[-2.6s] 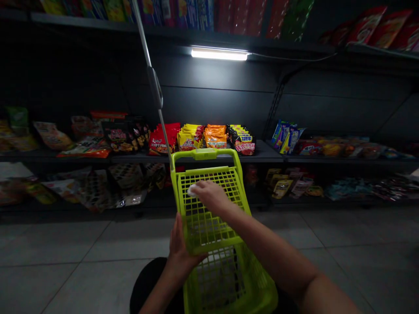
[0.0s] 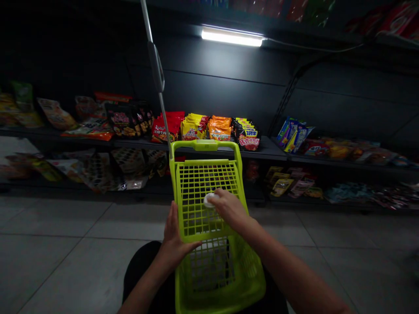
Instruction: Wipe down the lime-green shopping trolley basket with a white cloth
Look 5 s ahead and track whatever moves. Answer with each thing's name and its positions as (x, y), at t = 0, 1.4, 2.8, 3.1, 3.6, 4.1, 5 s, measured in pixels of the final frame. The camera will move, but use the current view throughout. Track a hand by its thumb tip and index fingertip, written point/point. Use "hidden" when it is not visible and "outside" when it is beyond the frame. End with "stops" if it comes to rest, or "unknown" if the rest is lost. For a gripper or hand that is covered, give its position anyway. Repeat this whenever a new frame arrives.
white cloth: (209, 200) (219, 212) (243, 221) (210, 230) (179, 174) (187, 163) (227, 218)
right hand: (215, 206)/(209, 203) (226, 217)/(219, 216) (249, 229)/(238, 224) (218, 235)/(208, 230) (184, 180)/(178, 176) (195, 167)/(187, 164) (235, 223)/(225, 218)

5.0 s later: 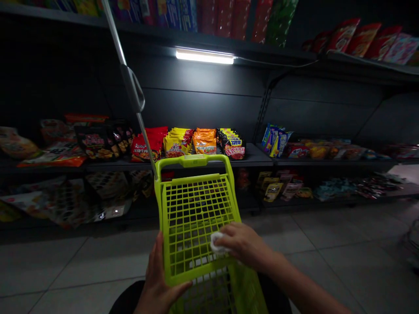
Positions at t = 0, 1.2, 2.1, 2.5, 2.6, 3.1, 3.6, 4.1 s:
white cloth: (217, 242) (181, 235) (192, 257) (210, 183) (210, 200) (217, 194) (199, 250) (206, 176)
left hand: (184, 271)/(157, 238) (182, 265)/(153, 232) (182, 264)/(152, 232) (181, 265)/(156, 231) (181, 266)/(156, 231) (180, 269)/(158, 235) (185, 267)/(161, 235) (180, 266)/(169, 235)
right hand: (227, 246)/(215, 242) (190, 239)/(181, 247) (204, 256)/(197, 274) (219, 189)/(209, 189) (219, 205)/(210, 209) (223, 194)/(217, 198) (203, 255)/(197, 258) (209, 182)/(205, 180)

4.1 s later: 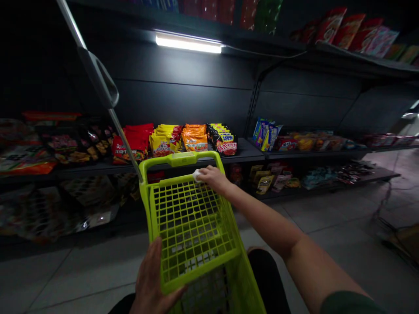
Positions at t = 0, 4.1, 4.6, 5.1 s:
white cloth: (198, 175) hidden outside hidden
lime-green shopping trolley: (195, 244) (198, 250) (197, 251) (198, 254)
left hand: (176, 273)/(161, 244) (184, 253)/(184, 251) (185, 255)/(184, 254) (182, 250)/(182, 249)

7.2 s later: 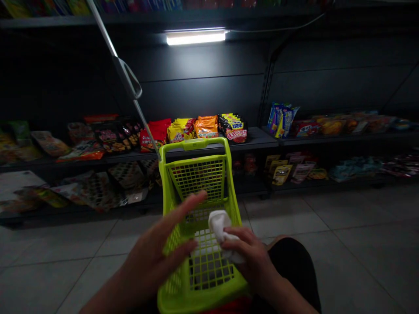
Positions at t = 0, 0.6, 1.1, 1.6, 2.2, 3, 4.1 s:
white cloth: (223, 231) (230, 192) (245, 225) (233, 189) (224, 195) (211, 250) (228, 187)
lime-green shopping trolley: (200, 220) (201, 215) (201, 216) (194, 218) (189, 209) (189, 201) (194, 205)
left hand: (181, 220)/(177, 190) (173, 206)/(165, 186) (172, 206)/(163, 189) (167, 206)/(160, 188) (208, 200)/(217, 197) (209, 194)/(210, 189) (219, 227)/(213, 203)
right hand: (231, 257)/(221, 251) (236, 202)/(229, 199) (248, 235)/(246, 230) (233, 197)/(234, 187) (220, 214)/(220, 199) (212, 265)/(209, 255) (230, 190)/(228, 185)

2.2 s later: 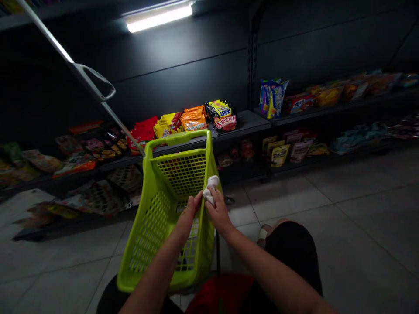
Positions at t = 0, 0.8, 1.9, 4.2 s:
white cloth: (211, 189) (201, 246) (219, 179) (212, 226)
lime-green shopping trolley: (175, 209) (176, 201) (182, 204) (169, 205)
left hand: (192, 198)/(205, 193) (195, 191)/(199, 184) (208, 222)/(202, 198) (194, 197)/(188, 182)
right hand: (209, 208)/(207, 194) (203, 260)/(199, 251) (222, 182)/(220, 177) (220, 240)/(213, 233)

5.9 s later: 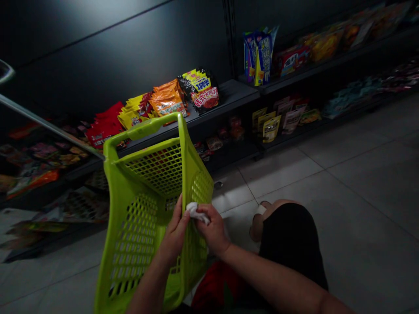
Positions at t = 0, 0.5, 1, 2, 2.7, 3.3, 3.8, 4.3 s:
white cloth: (196, 213) (211, 194) (210, 184) (198, 247) (202, 266) (200, 261) (204, 302) (210, 179)
lime-green shopping trolley: (155, 211) (155, 217) (161, 211) (158, 203) (163, 197) (164, 194) (163, 197) (159, 201)
left hand: (187, 211)/(181, 195) (187, 218)/(182, 199) (191, 206)/(183, 190) (187, 196)/(181, 182) (190, 194)/(180, 178) (189, 196)/(183, 181) (186, 201)/(182, 186) (185, 206)/(180, 191)
right hand: (197, 215)/(196, 207) (212, 190)/(210, 185) (210, 184)/(209, 177) (197, 249)/(191, 237) (207, 265)/(200, 261) (209, 258)/(202, 255) (211, 274)/(202, 275) (209, 190)/(206, 182)

